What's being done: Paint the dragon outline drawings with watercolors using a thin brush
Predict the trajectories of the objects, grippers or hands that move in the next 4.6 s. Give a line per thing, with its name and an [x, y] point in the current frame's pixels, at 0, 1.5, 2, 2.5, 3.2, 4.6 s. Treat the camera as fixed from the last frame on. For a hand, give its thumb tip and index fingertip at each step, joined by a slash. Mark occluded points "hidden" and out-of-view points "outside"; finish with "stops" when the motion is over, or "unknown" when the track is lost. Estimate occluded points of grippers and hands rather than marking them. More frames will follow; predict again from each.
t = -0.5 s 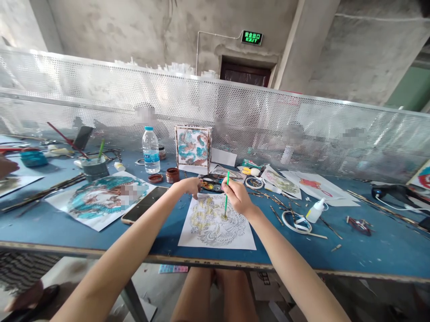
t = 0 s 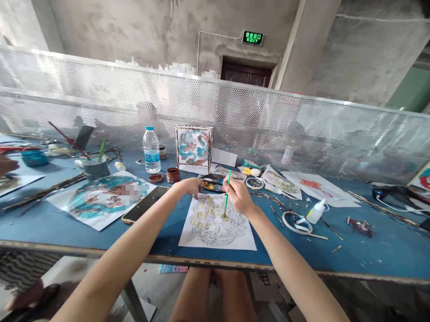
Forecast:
thin green paintbrush: [227, 193] [120, 120] [88, 135] [84, 146] [85, 148] hidden
left hand: [198, 203]/[202, 191] [124, 117]/[121, 117] [95, 140]/[91, 136] [100, 142]/[92, 145] [96, 141]/[88, 139] [100, 117]/[88, 113]
right hand: [224, 184]/[224, 191] [229, 177]/[226, 177] stops

